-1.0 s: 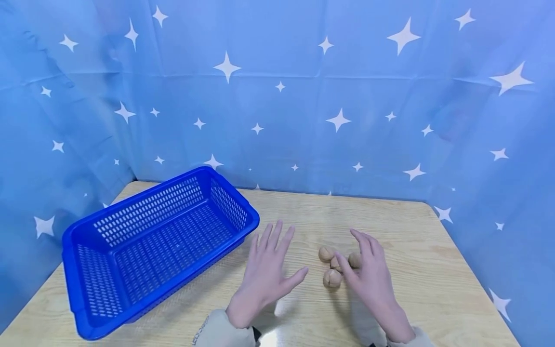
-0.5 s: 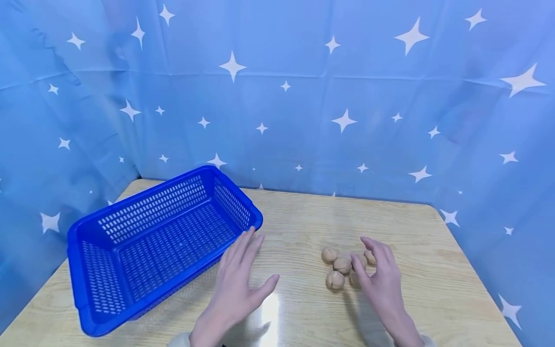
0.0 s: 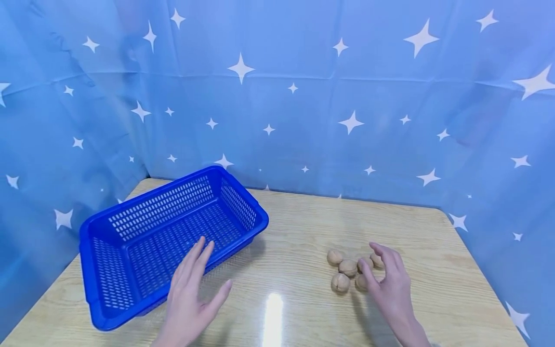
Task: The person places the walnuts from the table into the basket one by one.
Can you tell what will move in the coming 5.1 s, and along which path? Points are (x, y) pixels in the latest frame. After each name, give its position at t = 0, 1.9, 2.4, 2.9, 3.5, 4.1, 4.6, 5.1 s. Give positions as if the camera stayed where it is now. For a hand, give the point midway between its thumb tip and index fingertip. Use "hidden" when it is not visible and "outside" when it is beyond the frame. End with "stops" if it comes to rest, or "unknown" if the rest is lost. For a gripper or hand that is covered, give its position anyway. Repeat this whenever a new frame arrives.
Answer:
blue plastic basket: (173, 246) (173, 246) hidden hidden (200, 260) (215, 267) (224, 271) (232, 264)
left hand: (228, 260) (89, 255) unknown
right hand: (375, 254) (387, 264) (387, 262) (390, 263) (386, 263) (385, 262) (379, 255) (381, 255)

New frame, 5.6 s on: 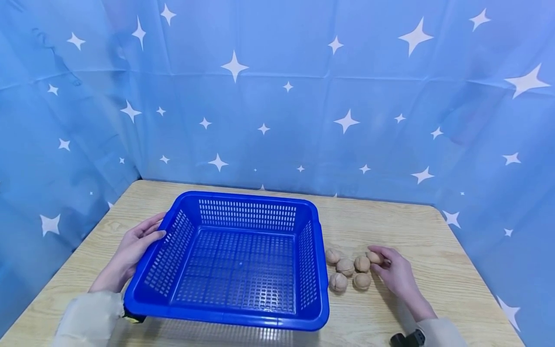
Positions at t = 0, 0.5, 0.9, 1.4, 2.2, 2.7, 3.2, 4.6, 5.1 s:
brown walnut: (376, 256) (378, 255) (373, 233) (344, 211) (277, 204) (245, 206) (221, 216) (212, 237) (215, 238)
right hand: (379, 257) (380, 254) (374, 233) (345, 211) (277, 206) (244, 209) (221, 220) (215, 231) (227, 219)

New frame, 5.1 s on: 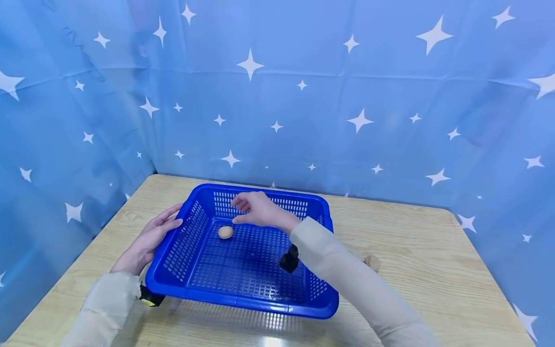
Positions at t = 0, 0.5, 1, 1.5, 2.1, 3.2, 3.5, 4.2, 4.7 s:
brown walnut: (372, 262) (372, 262) (372, 262) (372, 262) (372, 262) (374, 262) (376, 259) (364, 230) (344, 217)
right hand: (239, 214) (267, 207) (297, 213) (334, 225) (366, 242) (377, 256) (379, 254) (367, 227) (346, 215)

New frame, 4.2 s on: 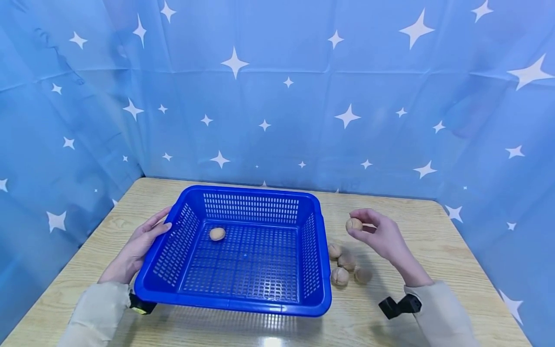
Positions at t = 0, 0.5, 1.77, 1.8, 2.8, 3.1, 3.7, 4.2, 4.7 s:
brown walnut: (354, 226) (333, 214) (262, 207) (260, 208) (239, 219) (238, 226) (237, 231) stops
right hand: (357, 223) (336, 212) (263, 207) (261, 208) (240, 219) (240, 226) (239, 232) (240, 223) (253, 202)

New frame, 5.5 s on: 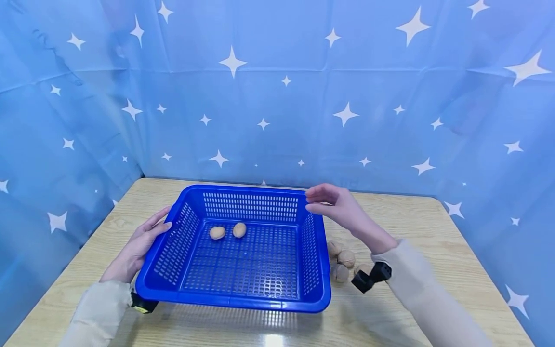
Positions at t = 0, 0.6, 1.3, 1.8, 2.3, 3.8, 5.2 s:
brown walnut: (362, 269) (362, 269) (362, 269) (362, 269) (365, 254) (276, 213) (211, 230)
right hand: (313, 202) (354, 234) (368, 264) (367, 270) (369, 255) (280, 214) (214, 233)

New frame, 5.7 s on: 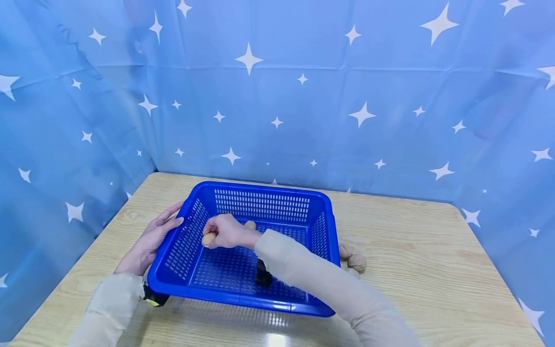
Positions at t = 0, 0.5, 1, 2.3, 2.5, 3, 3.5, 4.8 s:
brown walnut: (209, 239) (204, 248) stops
right hand: (213, 243) (209, 251) (207, 252) (253, 208) (266, 212) (308, 215) (346, 223) (366, 258)

